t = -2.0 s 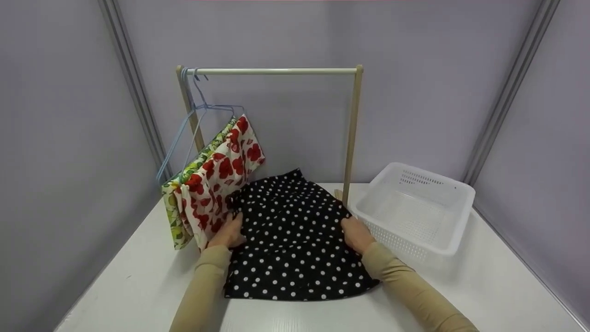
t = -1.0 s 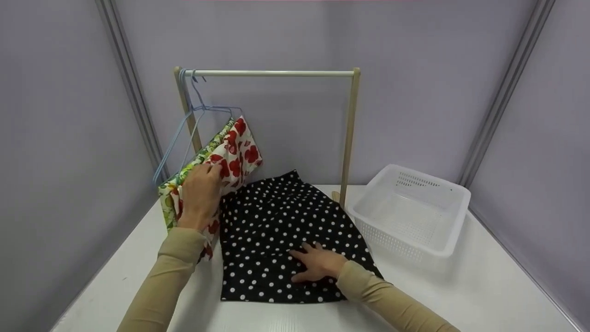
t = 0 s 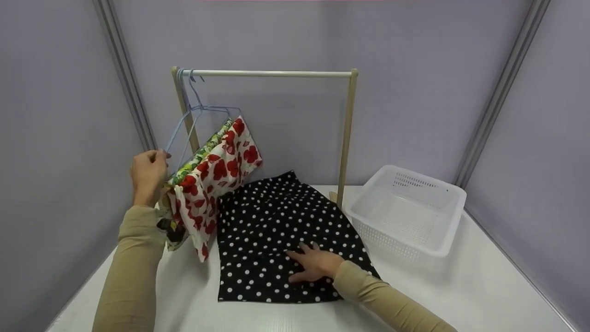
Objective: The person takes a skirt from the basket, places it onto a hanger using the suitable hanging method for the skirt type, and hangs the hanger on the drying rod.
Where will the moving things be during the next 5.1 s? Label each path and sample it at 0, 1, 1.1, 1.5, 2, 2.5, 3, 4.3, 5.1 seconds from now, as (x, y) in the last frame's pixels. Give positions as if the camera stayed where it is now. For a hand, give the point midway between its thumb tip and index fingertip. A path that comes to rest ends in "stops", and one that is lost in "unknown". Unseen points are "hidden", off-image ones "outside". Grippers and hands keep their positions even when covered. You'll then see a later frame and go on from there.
light blue wire hanger: (181, 127) (163, 112) (162, 115) (167, 125) (149, 139) (134, 153) (173, 145) (247, 220) (245, 230)
left hand: (164, 154) (138, 151) (139, 155) (139, 158) (123, 181) (112, 193) (135, 179) (232, 223) (251, 217)

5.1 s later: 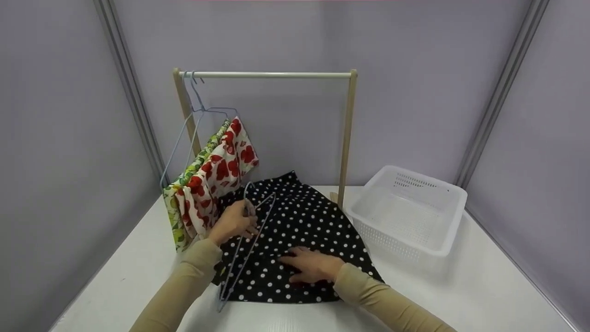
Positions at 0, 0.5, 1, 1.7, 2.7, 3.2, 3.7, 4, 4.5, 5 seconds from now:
black polka-dot skirt: (287, 238) (287, 238) (290, 237) (294, 213) (282, 229) (287, 236) (283, 242) (282, 244) (282, 245) (287, 240)
light blue wire hanger: (247, 231) (229, 229) (220, 231) (207, 231) (215, 240) (221, 240) (220, 240) (221, 241) (229, 240) (245, 235)
left hand: (253, 218) (230, 209) (218, 202) (210, 213) (214, 206) (217, 204) (217, 207) (218, 211) (228, 210) (244, 204)
right hand: (281, 272) (259, 291) (252, 289) (290, 220) (287, 226) (250, 251) (233, 280) (234, 287) (254, 281) (265, 277)

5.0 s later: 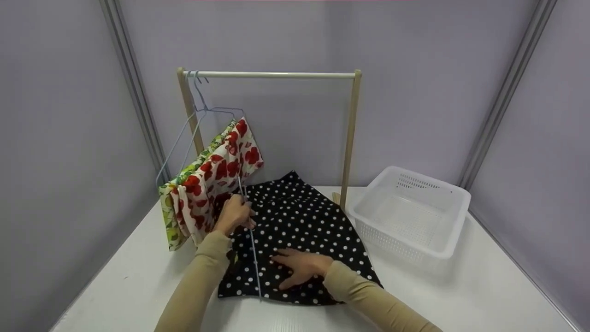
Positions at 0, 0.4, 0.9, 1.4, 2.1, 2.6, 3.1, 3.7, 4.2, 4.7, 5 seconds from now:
black polka-dot skirt: (293, 236) (295, 233) (290, 239) (288, 240) (287, 238) (287, 258) (288, 243) (288, 240) (282, 227) (285, 219) (285, 225)
light blue wire hanger: (251, 232) (259, 226) (265, 231) (262, 228) (270, 227) (276, 223) (279, 221) (287, 218) (301, 211) (294, 202) (298, 199)
left hand: (249, 202) (252, 199) (262, 202) (258, 200) (270, 199) (252, 215) (228, 224) (235, 221) (232, 204) (233, 208) (227, 215)
right hand: (273, 274) (294, 265) (280, 273) (289, 273) (277, 262) (271, 230) (274, 215) (282, 208) (298, 198) (286, 191) (291, 187)

